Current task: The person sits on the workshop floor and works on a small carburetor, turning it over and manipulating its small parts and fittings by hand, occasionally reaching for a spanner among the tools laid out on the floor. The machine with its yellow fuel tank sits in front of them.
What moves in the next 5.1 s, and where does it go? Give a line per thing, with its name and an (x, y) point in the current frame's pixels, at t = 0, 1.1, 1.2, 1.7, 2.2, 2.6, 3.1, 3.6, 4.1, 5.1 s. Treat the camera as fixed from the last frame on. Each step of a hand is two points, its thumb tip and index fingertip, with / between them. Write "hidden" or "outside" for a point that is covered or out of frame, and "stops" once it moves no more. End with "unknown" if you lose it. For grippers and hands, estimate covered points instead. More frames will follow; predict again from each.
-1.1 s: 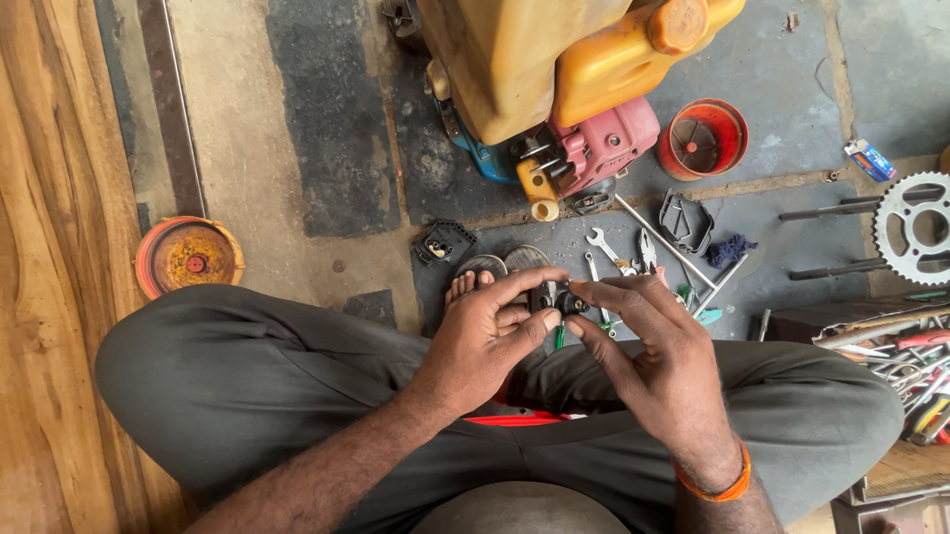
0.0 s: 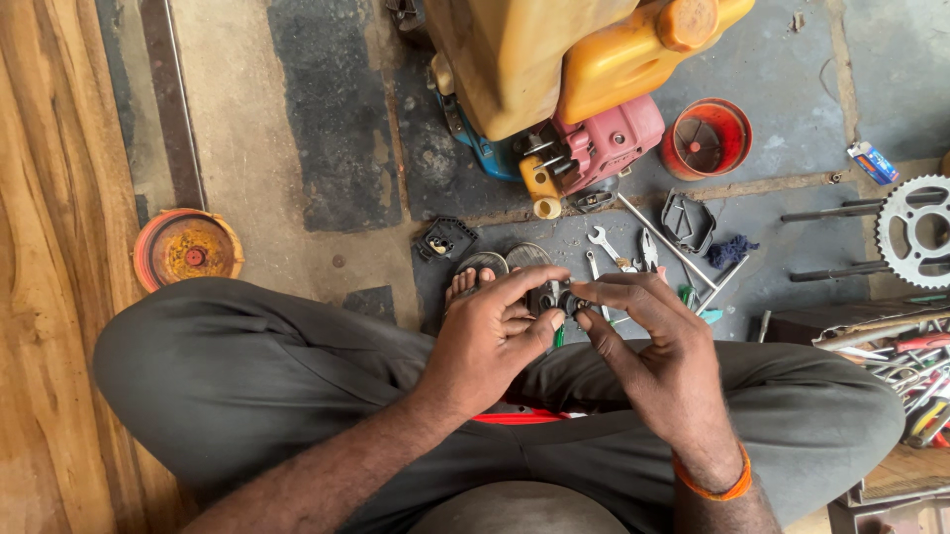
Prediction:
small black round carburetor fitting: (574, 303) (570, 299) (570, 300) (570, 301) (566, 300) (568, 305) (569, 306) (567, 306) (573, 306) (600, 277)
left hand: (562, 319)/(564, 272) (560, 317)/(563, 272) (563, 317)/(565, 272) (563, 318)/(564, 272) (559, 316)/(562, 265) (560, 323)/(562, 272) (560, 324)/(562, 273) (561, 323)/(563, 277) (560, 321)/(565, 275) (545, 309)/(551, 272)
right hand: (582, 325)/(578, 291) (581, 319)/(587, 288) (585, 322)/(588, 294) (587, 322)/(590, 295) (580, 322)/(583, 293) (591, 321)/(590, 296) (588, 322)/(587, 300) (582, 327)/(583, 301) (583, 332)/(586, 291) (621, 275)/(592, 264)

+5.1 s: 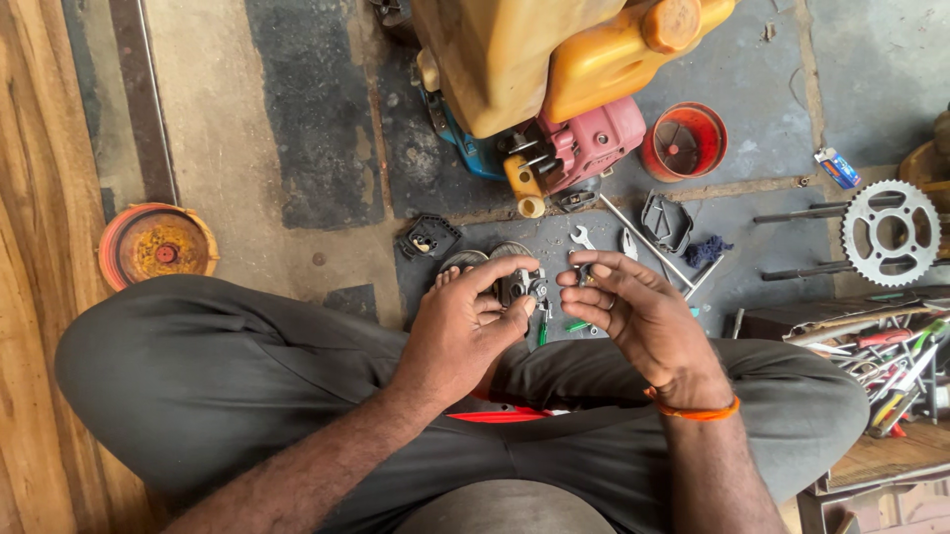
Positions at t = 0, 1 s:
right hand: (604, 272)/(576, 261) (571, 253)/(553, 246)

